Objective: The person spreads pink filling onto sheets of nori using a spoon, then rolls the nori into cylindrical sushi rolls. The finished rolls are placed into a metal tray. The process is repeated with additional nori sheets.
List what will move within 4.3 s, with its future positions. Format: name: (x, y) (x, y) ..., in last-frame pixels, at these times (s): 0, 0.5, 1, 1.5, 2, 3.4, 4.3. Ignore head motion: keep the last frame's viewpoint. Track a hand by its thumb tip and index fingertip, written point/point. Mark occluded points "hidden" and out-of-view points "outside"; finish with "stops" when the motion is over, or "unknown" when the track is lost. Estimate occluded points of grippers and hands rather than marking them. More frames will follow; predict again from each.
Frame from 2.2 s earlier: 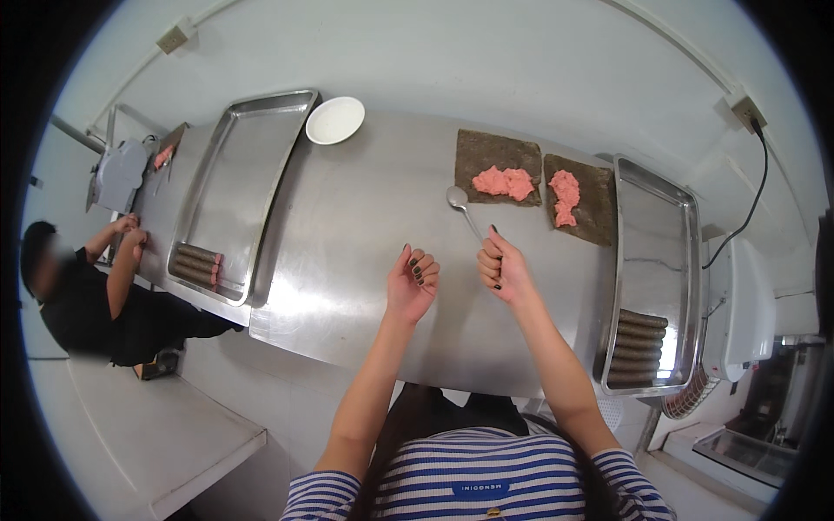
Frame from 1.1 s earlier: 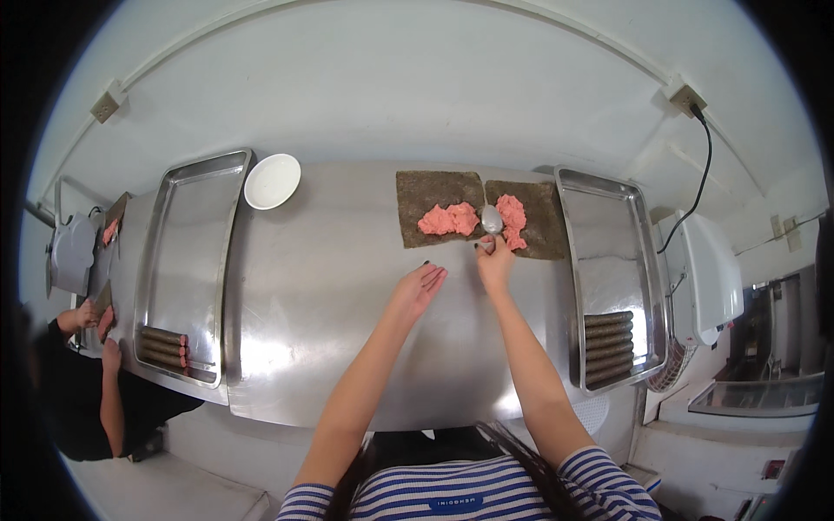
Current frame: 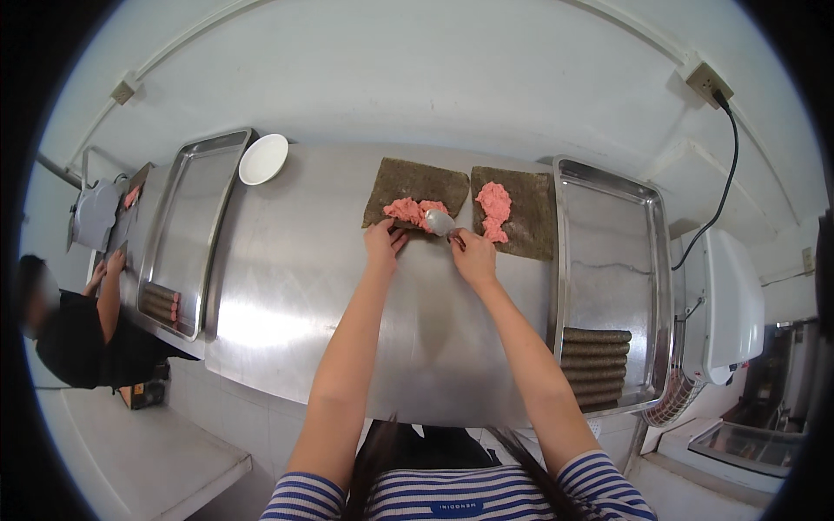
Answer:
metal spoon: (446, 228) (342, 336) (265, 326) (281, 306) (279, 286) (280, 273) (280, 306)
nori sheet with pink filling: (417, 199) (353, 286) (277, 317) (268, 319) stops
left hand: (389, 219)/(389, 218) (313, 284)/(329, 278) (258, 301)/(268, 296) (267, 334)/(251, 300) (272, 333)/(252, 297) (272, 332)/(251, 298) (274, 344)/(254, 308)
right hand: (452, 241)/(454, 236) (353, 343)/(355, 339) (275, 344)/(272, 333) (295, 310)/(289, 304) (291, 287)/(287, 283) (289, 274)/(286, 272) (291, 312)/(289, 306)

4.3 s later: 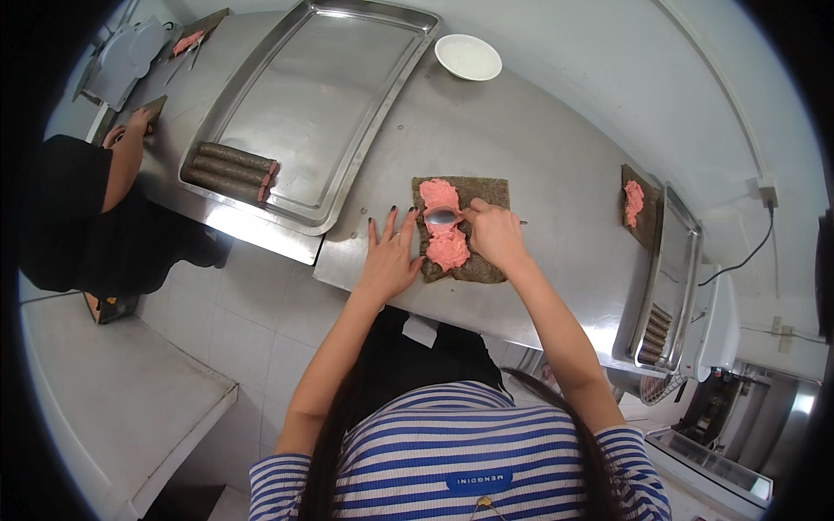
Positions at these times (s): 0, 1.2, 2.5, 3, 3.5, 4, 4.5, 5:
metal spoon: (457, 218) (456, 244) (470, 249) (457, 267) (467, 274) (460, 231) (501, 216) (472, 265)
left hand: (419, 259)/(413, 210) (421, 271)/(414, 217) (421, 280)/(413, 219) (421, 280)/(413, 220) (421, 279)/(413, 219) (423, 278)/(415, 214) (419, 267)/(401, 226) (419, 266)/(407, 236)
right hand: (475, 227)/(471, 220) (471, 256)/(473, 252) (494, 268)/(488, 263) (472, 284)/(473, 279) (488, 283)/(487, 279) (478, 237)/(472, 229) (495, 238)/(495, 234) (480, 282)/(478, 275)

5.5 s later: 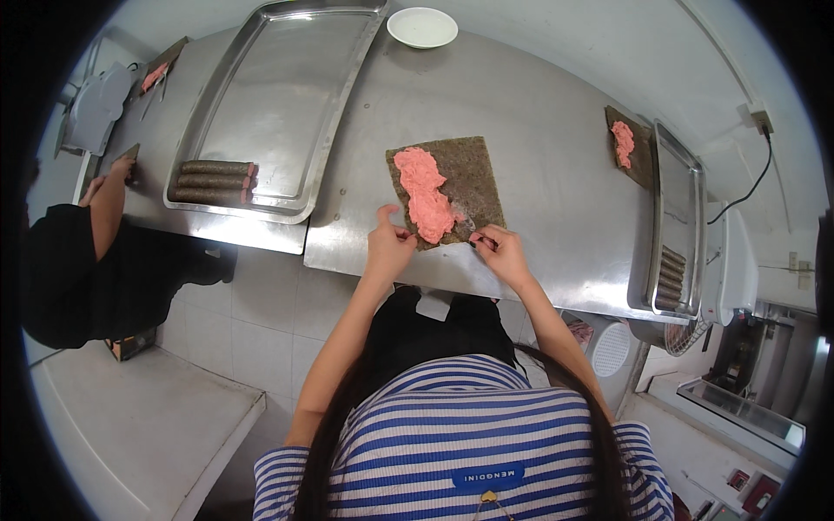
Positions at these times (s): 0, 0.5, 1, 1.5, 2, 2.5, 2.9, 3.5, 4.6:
metal spoon: (469, 225) (467, 205) (461, 225) (463, 236) (465, 234) (435, 244) (458, 229) (440, 215) (422, 210)
left hand: (411, 237)/(395, 209) (409, 240)/(399, 214) (406, 241)/(397, 216) (405, 240)/(397, 217) (407, 241)/(396, 219) (407, 243)/(394, 221) (409, 249)/(394, 224) (407, 253)/(393, 227) (393, 201)/(386, 184)
right hand: (478, 243)/(474, 237) (492, 221)/(478, 210) (487, 232)/(473, 227) (482, 242)/(479, 237) (491, 251)/(487, 239) (457, 262)/(456, 255) (480, 233)/(471, 226) (460, 217)/(453, 211) (437, 231)/(439, 226)

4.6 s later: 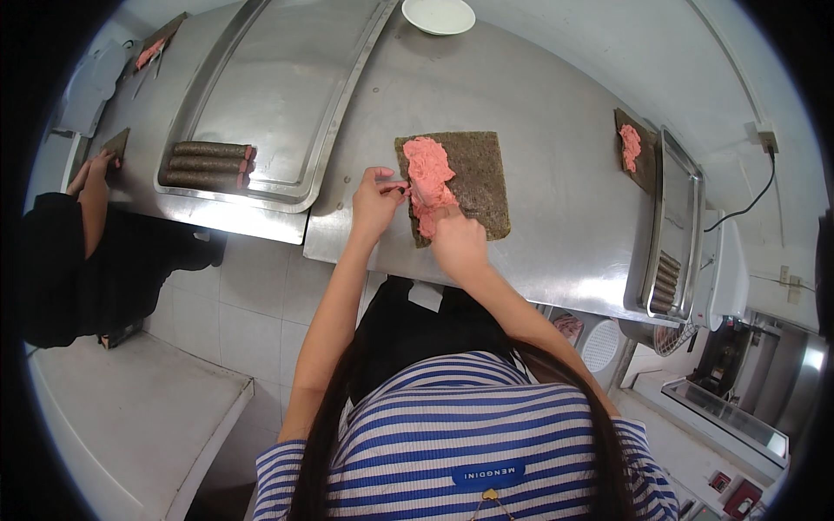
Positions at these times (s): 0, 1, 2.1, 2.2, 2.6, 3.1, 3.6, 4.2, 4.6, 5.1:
metal spoon: (427, 202) (426, 179) (449, 174) (448, 176) (443, 162) (434, 146) (441, 142) (441, 138) (435, 146) (464, 138)
left hand: (397, 191)/(390, 173) (395, 178)/(387, 160) (394, 179)/(386, 161) (394, 178)/(386, 161) (393, 172)/(386, 155) (396, 171)/(384, 156) (397, 170)/(385, 157) (396, 162)/(392, 147) stops
right hand: (442, 225)/(445, 220) (439, 197)/(443, 192) (471, 180)/(465, 176) (473, 184)/(468, 180) (466, 166)/(459, 165) (453, 150)/(451, 149) (461, 153)/(462, 153) (458, 147)/(462, 148) (449, 156)/(451, 156) (482, 150)/(483, 145)

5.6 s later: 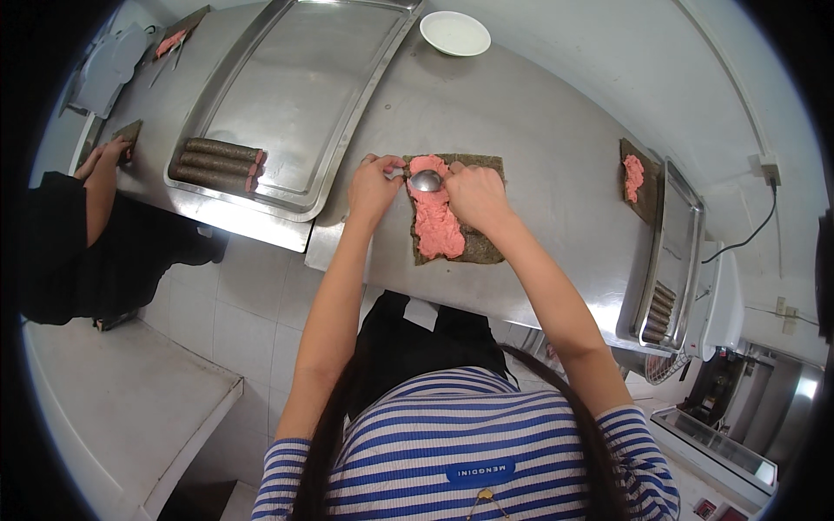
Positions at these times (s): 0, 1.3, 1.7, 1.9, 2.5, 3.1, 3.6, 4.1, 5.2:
metal spoon: (442, 181) (435, 166) (462, 162) (450, 163) (455, 200) (452, 207) (450, 217) (456, 237) (466, 245)
left hand: (398, 181)/(400, 163) (395, 179)/(398, 163) (397, 179)/(400, 163) (397, 180)/(403, 163) (398, 178)/(404, 162) (409, 230)/(405, 211) (411, 251)/(408, 235) stops
right hand: (456, 190)/(459, 188) (449, 172)/(451, 172) (475, 168)/(477, 164) (467, 169)/(467, 163) (470, 214)/(470, 212) (465, 213)/(468, 213) (465, 226)/(467, 225) (473, 247)/(474, 245) (481, 254)/(484, 255)

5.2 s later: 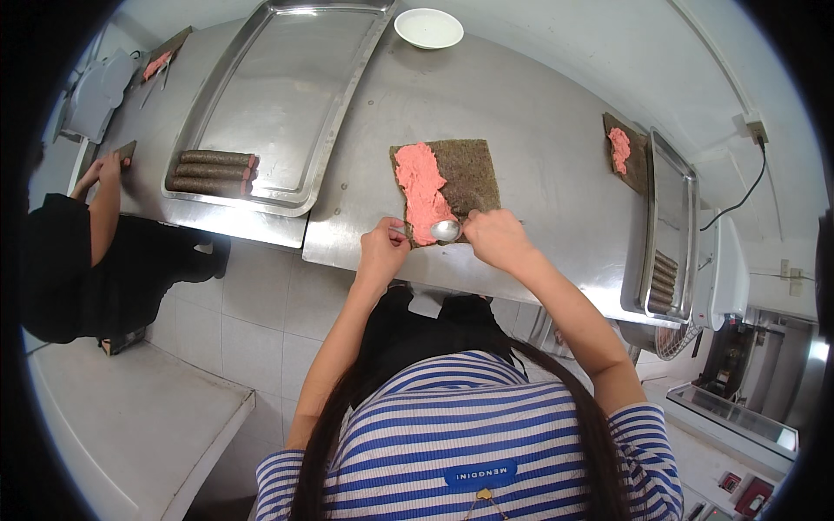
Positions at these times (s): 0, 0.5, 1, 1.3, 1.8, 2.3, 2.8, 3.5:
metal spoon: (459, 228) (460, 215) (464, 232) (448, 213) (434, 162) (440, 170) (432, 153) (441, 192)
left hand: (404, 240)/(400, 225) (403, 240)/(401, 228) (398, 242)/(395, 230) (393, 245)/(390, 233) (392, 244)/(389, 234) (384, 221)/(391, 211) (381, 196)/(384, 174) (383, 162)/(386, 148)
right hand: (475, 235)/(478, 236) (481, 222)/(477, 222) (488, 233)/(483, 234) (466, 217)/(464, 216) (450, 164)/(447, 165) (456, 177)/(457, 176) (443, 165)/(447, 166) (460, 200)/(460, 202)

